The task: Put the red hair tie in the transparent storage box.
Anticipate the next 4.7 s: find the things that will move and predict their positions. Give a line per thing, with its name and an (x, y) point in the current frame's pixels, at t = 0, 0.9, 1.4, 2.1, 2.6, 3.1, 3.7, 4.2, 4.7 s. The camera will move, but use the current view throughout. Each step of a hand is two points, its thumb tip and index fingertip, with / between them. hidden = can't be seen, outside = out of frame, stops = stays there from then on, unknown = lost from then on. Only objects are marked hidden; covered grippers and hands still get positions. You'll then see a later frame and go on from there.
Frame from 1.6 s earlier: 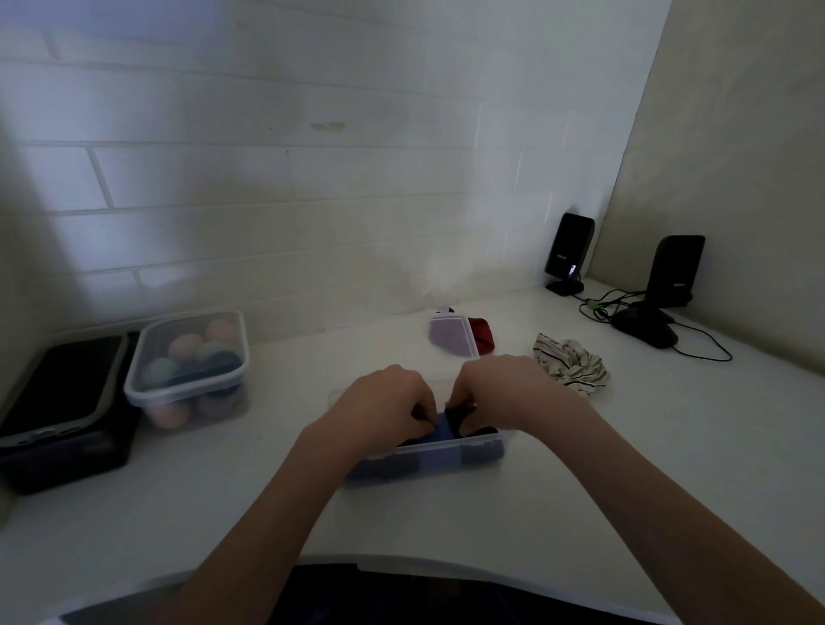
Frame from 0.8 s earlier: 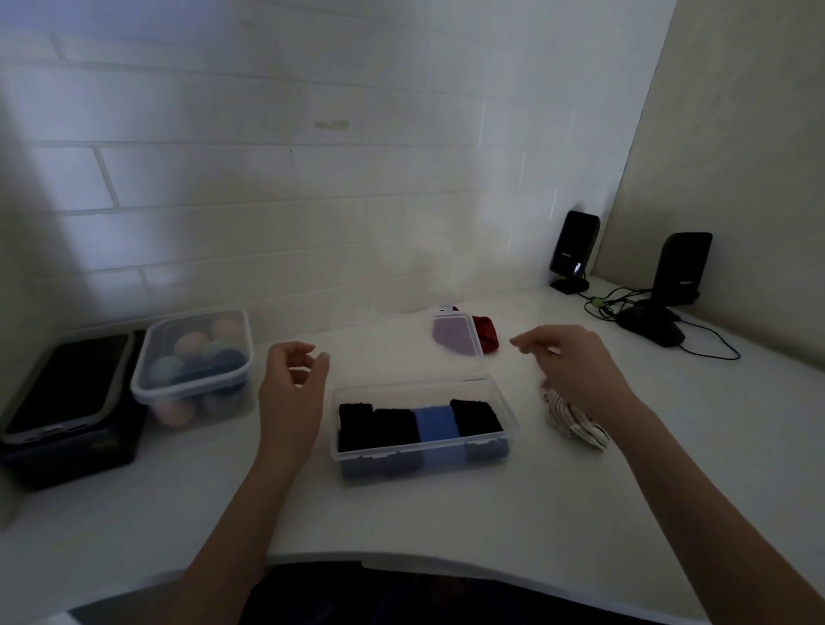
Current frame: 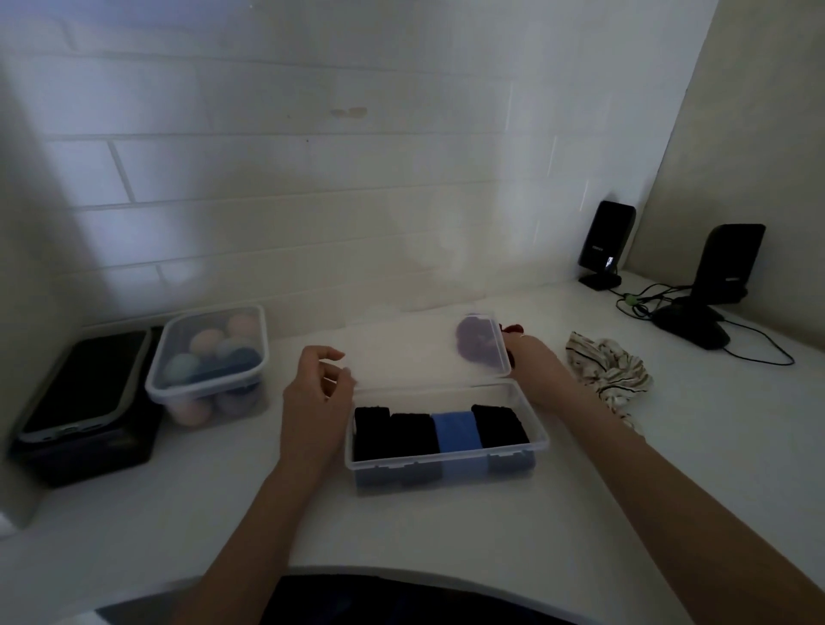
red scrunchie hair tie: (490, 340) (457, 364) (427, 354) (425, 379) (390, 427) (395, 434) (403, 437) (400, 440) (400, 432)
left hand: (343, 371)/(342, 357) (425, 350)/(443, 351) (420, 353)/(433, 329) (420, 395)/(426, 354) (363, 422)/(401, 395) (371, 441)/(377, 418) (398, 459)/(383, 428) (389, 485)/(383, 438) (389, 474)/(383, 425)
right hand: (494, 359)/(485, 353) (500, 332)/(495, 312) (437, 384)/(405, 339) (461, 379)/(434, 365) (410, 432)/(380, 402) (404, 448)/(388, 413) (405, 457)/(388, 419) (416, 466)/(399, 420) (427, 441)/(406, 409)

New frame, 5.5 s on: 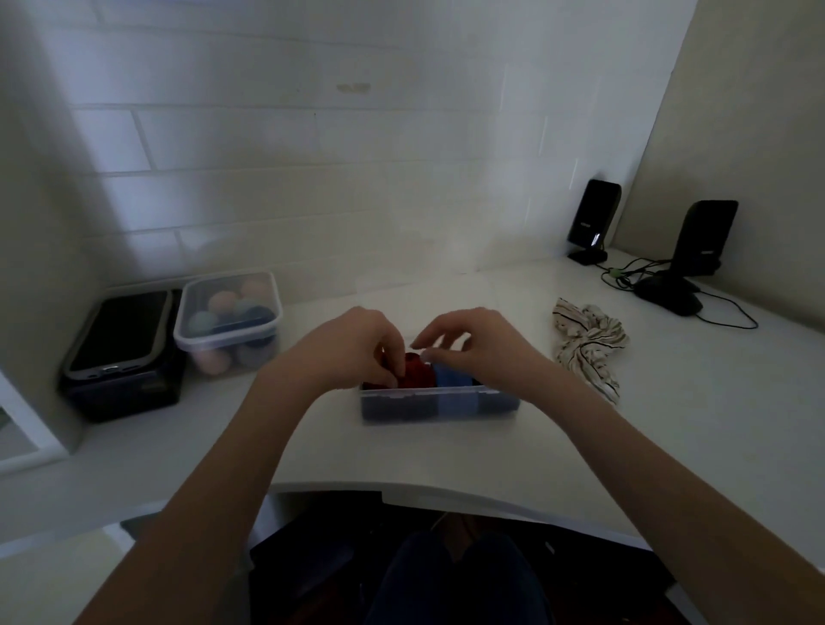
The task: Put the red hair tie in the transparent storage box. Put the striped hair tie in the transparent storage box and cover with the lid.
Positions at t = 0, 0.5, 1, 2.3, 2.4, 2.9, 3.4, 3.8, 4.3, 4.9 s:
striped hair tie: (589, 341) (589, 341) (589, 341) (526, 308) (516, 301) (480, 288) (460, 299) (442, 304) (452, 298) (454, 302)
left hand: (393, 380)/(402, 376) (397, 390)/(392, 357) (382, 383)/(394, 358) (450, 359)/(430, 336) (479, 343)/(458, 282) (472, 289)/(478, 296) (420, 276)/(405, 303) (424, 265)/(406, 249) (449, 325)/(470, 295) (432, 311)/(444, 295)
right hand: (421, 355)/(412, 344) (414, 401)/(395, 364) (424, 398)/(397, 353) (532, 268)/(514, 263) (516, 247)/(500, 252) (512, 222)/(487, 225) (559, 214)/(534, 262) (445, 290)/(444, 290) (450, 273)/(448, 259) (472, 287)/(481, 256)

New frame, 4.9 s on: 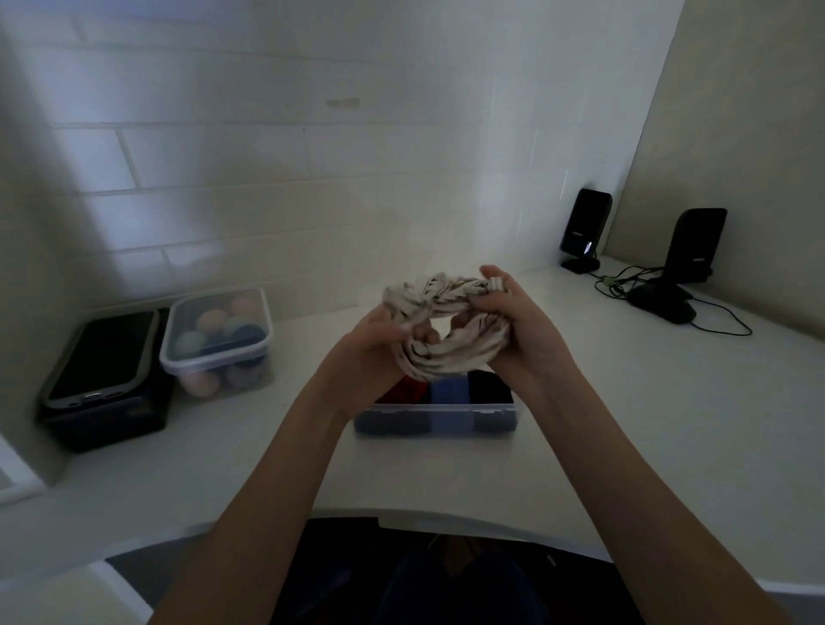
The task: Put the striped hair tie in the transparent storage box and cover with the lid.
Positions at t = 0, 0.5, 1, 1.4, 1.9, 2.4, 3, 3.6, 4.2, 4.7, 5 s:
striped hair tie: (446, 322) (445, 340) (456, 378) (456, 389) (457, 396) (455, 394) (448, 391) (459, 382) (458, 382) (456, 375) (456, 375)
left hand: (424, 331)/(436, 313) (427, 325)/(416, 298) (430, 382)/(452, 356) (432, 399)/(446, 368) (420, 400)/(435, 370) (423, 403)/(438, 372) (426, 417)/(442, 374) (425, 370)/(437, 349) (421, 393)/(427, 387) (335, 321)/(360, 326) (327, 323)/(367, 331)
right hand: (464, 303)/(473, 271) (485, 344)/(453, 324) (476, 384)/(462, 359) (476, 384)/(455, 360) (466, 385)/(450, 368) (474, 376)/(469, 380) (478, 370)/(472, 363) (483, 366)/(469, 348) (498, 378)/(478, 369) (505, 320)/(484, 337) (528, 319)/(490, 327)

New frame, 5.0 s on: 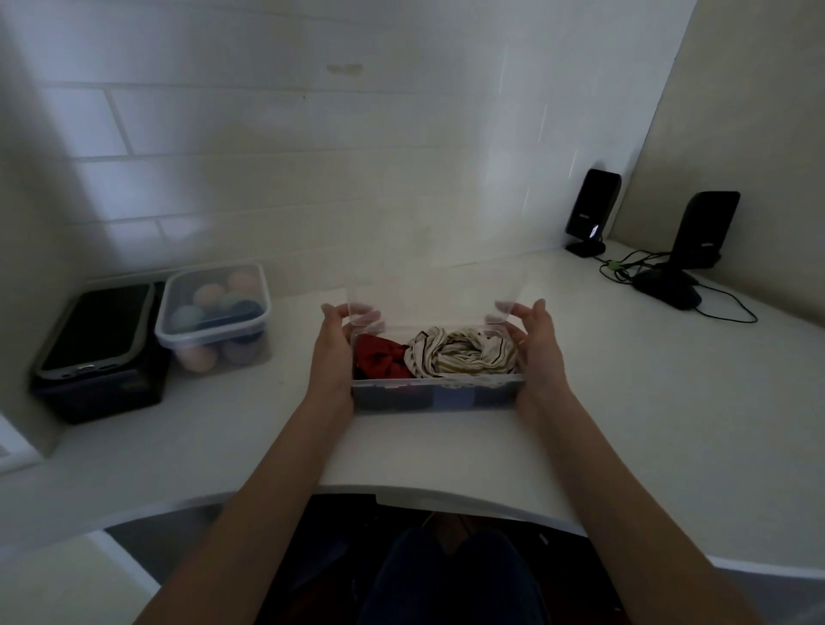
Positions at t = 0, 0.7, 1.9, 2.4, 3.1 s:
red scrunchie hair tie: (379, 358) (379, 358) (337, 337) (287, 279) (280, 255)
striped hair tie: (460, 354) (460, 354) (412, 336) (351, 291) (335, 275)
transparent storage box with hinged lid: (437, 372) (438, 373) (400, 349) (341, 302) (329, 280)
left hand: (327, 300)/(368, 309) (389, 361)/(390, 324) (375, 373)/(391, 342) (369, 327)/(328, 285) (357, 305)/(316, 266)
right hand: (533, 300)/(494, 308) (492, 353)/(487, 317) (449, 364)/(426, 340) (377, 318)/(356, 292) (365, 302)/(343, 266)

